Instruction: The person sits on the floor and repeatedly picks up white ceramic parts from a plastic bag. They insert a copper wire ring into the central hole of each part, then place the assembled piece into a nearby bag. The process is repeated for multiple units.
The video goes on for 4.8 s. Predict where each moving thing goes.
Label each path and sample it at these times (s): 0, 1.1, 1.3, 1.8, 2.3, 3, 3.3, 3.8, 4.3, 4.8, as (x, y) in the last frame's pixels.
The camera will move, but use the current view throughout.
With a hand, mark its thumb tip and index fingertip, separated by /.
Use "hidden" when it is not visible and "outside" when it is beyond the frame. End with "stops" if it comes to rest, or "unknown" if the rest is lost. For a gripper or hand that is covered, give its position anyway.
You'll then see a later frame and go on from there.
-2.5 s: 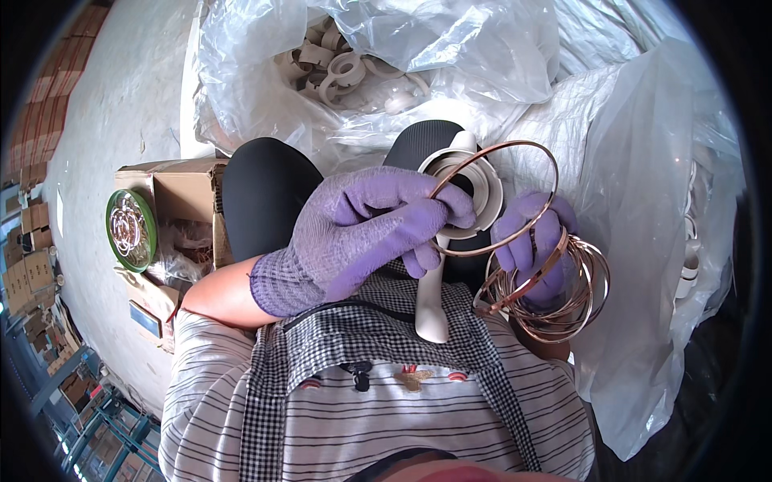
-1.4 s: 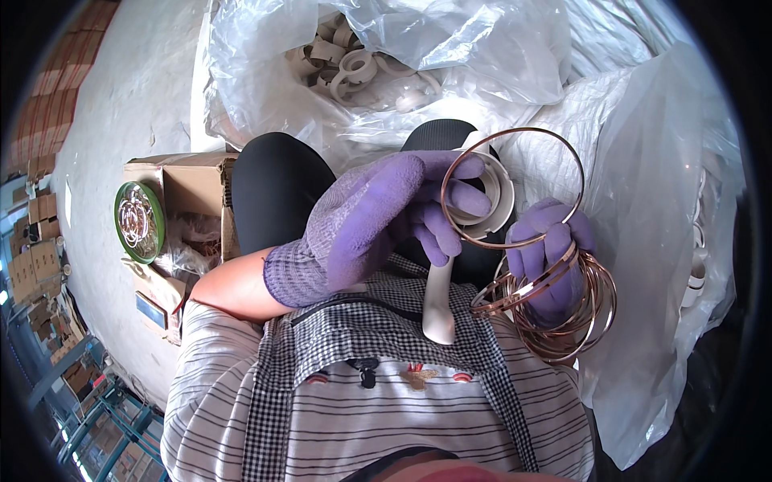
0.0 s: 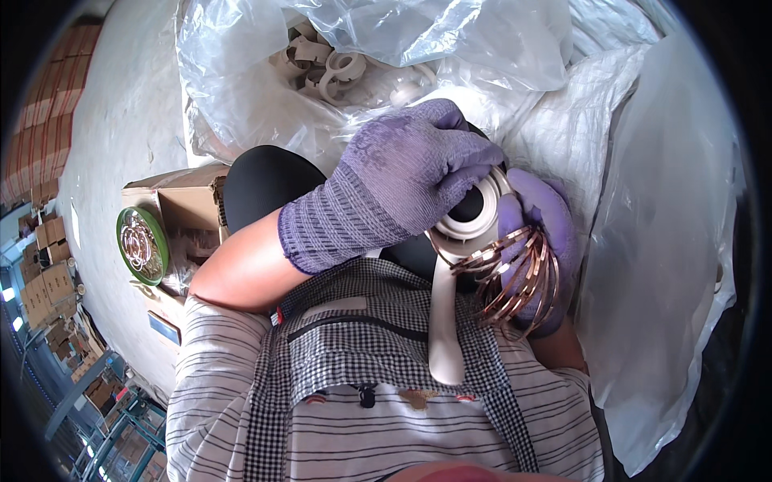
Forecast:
white plastic lid with handle: (468, 217) (462, 214) (463, 219) (470, 214) (485, 218) (501, 217) (501, 219) (491, 244) (516, 305) (422, 328)
single copper ring: (470, 219) (468, 221) (470, 223) (476, 216) (490, 217) (502, 212) (500, 210) (509, 221) (530, 247) (460, 268)
bunch of copper rings: (516, 277) (523, 280) (523, 284) (526, 274) (530, 277) (541, 275) (532, 278) (513, 324) (535, 332) (506, 311)
left hand: (480, 176)/(490, 147) (435, 183)/(455, 167) (430, 185)/(458, 169) (454, 276)/(472, 158) (452, 276)/(486, 162) (466, 262)/(501, 154) (472, 255)/(497, 153) (460, 241)/(478, 180) (471, 307)/(458, 226) (413, 312)/(409, 259)
right hand: (494, 216)/(516, 170) (479, 263)/(498, 193) (476, 274)/(493, 198) (477, 276)/(486, 192) (482, 266)/(495, 192) (491, 247)/(517, 170) (486, 247)/(520, 171) (492, 273)/(532, 190) (482, 278)/(479, 181) (456, 249)/(429, 163)

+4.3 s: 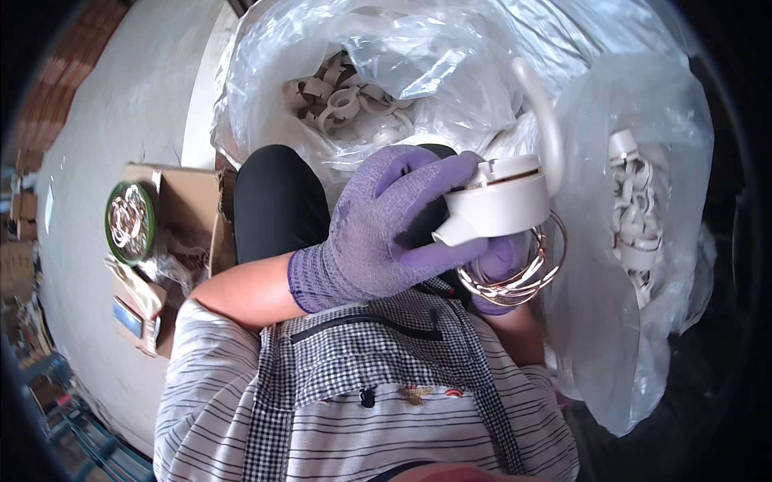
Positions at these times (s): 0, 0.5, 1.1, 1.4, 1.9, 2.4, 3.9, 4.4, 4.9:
white plastic lid with handle: (501, 199) (465, 189) (451, 186) (442, 190) (433, 188) (515, 38) hidden hidden hidden
single copper ring: (502, 181) (466, 176) (444, 171) (436, 177) (427, 178) hidden hidden hidden hidden
bunch of copper rings: (514, 263) (489, 250) (453, 256) (448, 257) (427, 249) (444, 230) (504, 220) (509, 252) (545, 235)
white plastic lid with handle: hidden hidden hidden hidden hidden hidden (355, 111) (455, 200) (461, 188)
single copper ring: hidden hidden hidden hidden hidden hidden hidden (465, 184) (480, 168)
left hand: (463, 245)/(462, 159) (429, 230)/(436, 172) (403, 211)/(401, 159) (395, 211)/(396, 162) (400, 207)/(397, 170) (506, 70)/(485, 52) (340, 102)/(357, 104) (428, 244)/(432, 158) (456, 174)/(448, 123)
right hand: (472, 216)/(465, 162) (454, 195)/(430, 154) (490, 178)/(471, 160) (450, 192)/(472, 153) (428, 204)/(450, 166) (426, 196)/(428, 173) (511, 190)/(471, 194) (470, 202)/(460, 173) (499, 181)/(473, 181)

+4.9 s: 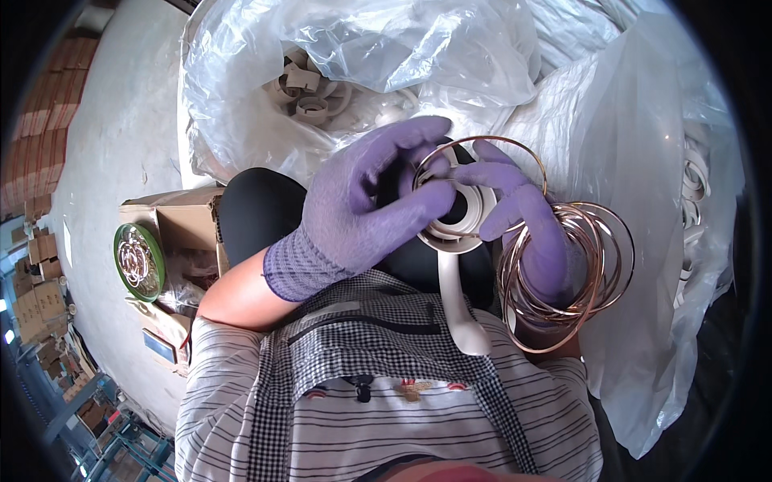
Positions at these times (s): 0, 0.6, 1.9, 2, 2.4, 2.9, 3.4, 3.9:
bunch of copper rings: (564, 274) (562, 283) (545, 311) (545, 314) (537, 319) (543, 315) (532, 318) (528, 306)
single copper ring: (480, 187) (479, 206) (487, 215) (491, 216) (495, 224) (492, 221) (496, 227) (479, 276)
left hand: (445, 205)/(432, 125) (425, 184)/(440, 156) (371, 161)/(433, 153) (373, 162)/(434, 152) (390, 182)/(434, 150) (400, 187)/(439, 155) (418, 216)/(446, 159) (465, 225)/(479, 208)
right hand: (507, 202)/(474, 200) (557, 187)/(518, 200) (558, 233)/(535, 221) (559, 234)/(538, 223) (561, 258)/(545, 238) (561, 243)/(545, 236) (556, 268)/(545, 240) (510, 230)/(528, 220)

